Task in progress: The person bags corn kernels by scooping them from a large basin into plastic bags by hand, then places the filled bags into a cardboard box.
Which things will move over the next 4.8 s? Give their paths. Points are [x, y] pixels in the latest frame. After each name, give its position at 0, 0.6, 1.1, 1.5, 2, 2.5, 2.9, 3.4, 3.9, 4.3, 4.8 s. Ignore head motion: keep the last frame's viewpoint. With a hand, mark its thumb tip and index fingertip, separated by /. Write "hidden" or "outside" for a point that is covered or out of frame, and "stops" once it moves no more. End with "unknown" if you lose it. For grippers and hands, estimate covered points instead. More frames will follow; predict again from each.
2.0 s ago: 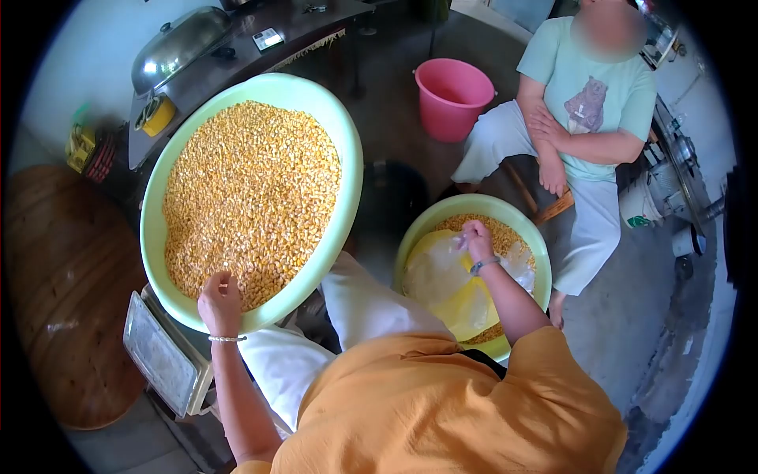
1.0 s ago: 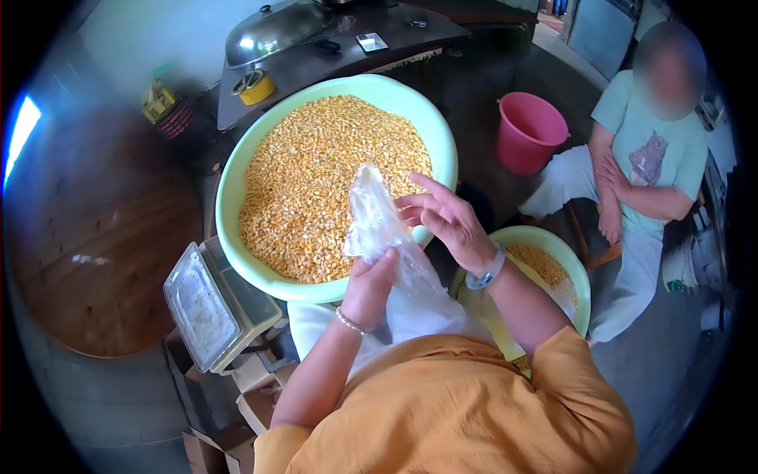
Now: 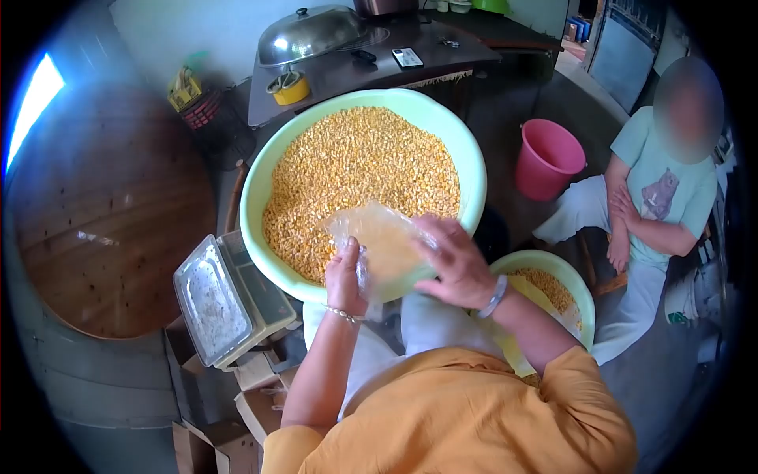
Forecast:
clear plastic bag: [377, 244] [368, 255] [372, 246] [368, 252] [375, 252] [377, 241] [387, 254] [333, 248] [349, 252] [337, 229] [341, 219]
left hand: [352, 239]/[362, 245] [282, 242]/[287, 243] [345, 231]/[346, 227] [336, 222]/[339, 225] [371, 237]/[373, 234] [343, 253]/[340, 244] [378, 239]/[378, 201] [314, 238]/[316, 235] [330, 249]/[339, 237] [322, 254]/[317, 243] [340, 244]/[339, 236]
right hand: [424, 281]/[412, 240] [386, 235]/[396, 243] [388, 237]/[396, 244] [385, 246]/[385, 245] [384, 238]/[390, 245] [407, 209]/[408, 216] [388, 231]/[394, 232] [337, 231]/[330, 227] [350, 249]/[334, 232] [351, 240]/[336, 237] [342, 246]/[335, 241]

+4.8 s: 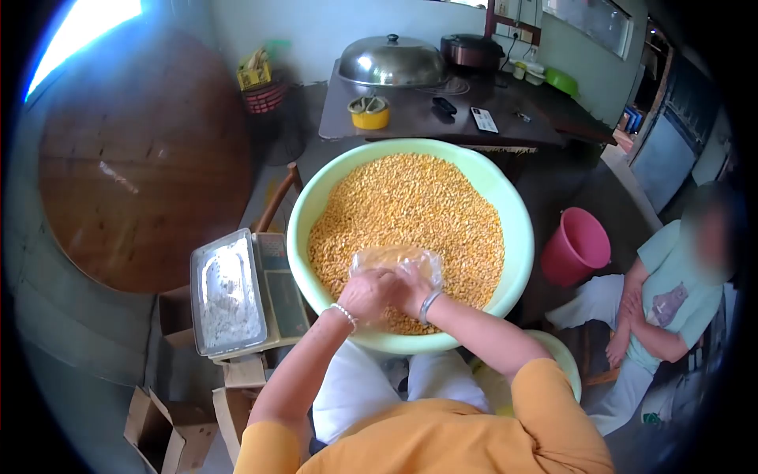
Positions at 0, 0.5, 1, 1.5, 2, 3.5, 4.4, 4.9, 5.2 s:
left hand: [395, 290]/[395, 282] [373, 273]/[377, 261] [360, 274]/[348, 249] [361, 273]/[354, 261] [372, 279]/[361, 277] [361, 275]/[356, 265] [370, 277]/[362, 265] [369, 272]/[361, 271] [364, 265]/[357, 268]
right hand: [388, 288]/[381, 281] [390, 296]/[391, 297] [392, 295]/[377, 290] [452, 233]/[450, 223] [421, 261]/[429, 262] [392, 287]/[385, 286] [414, 262]/[421, 267] [431, 233]/[432, 244] [418, 217]/[416, 231]

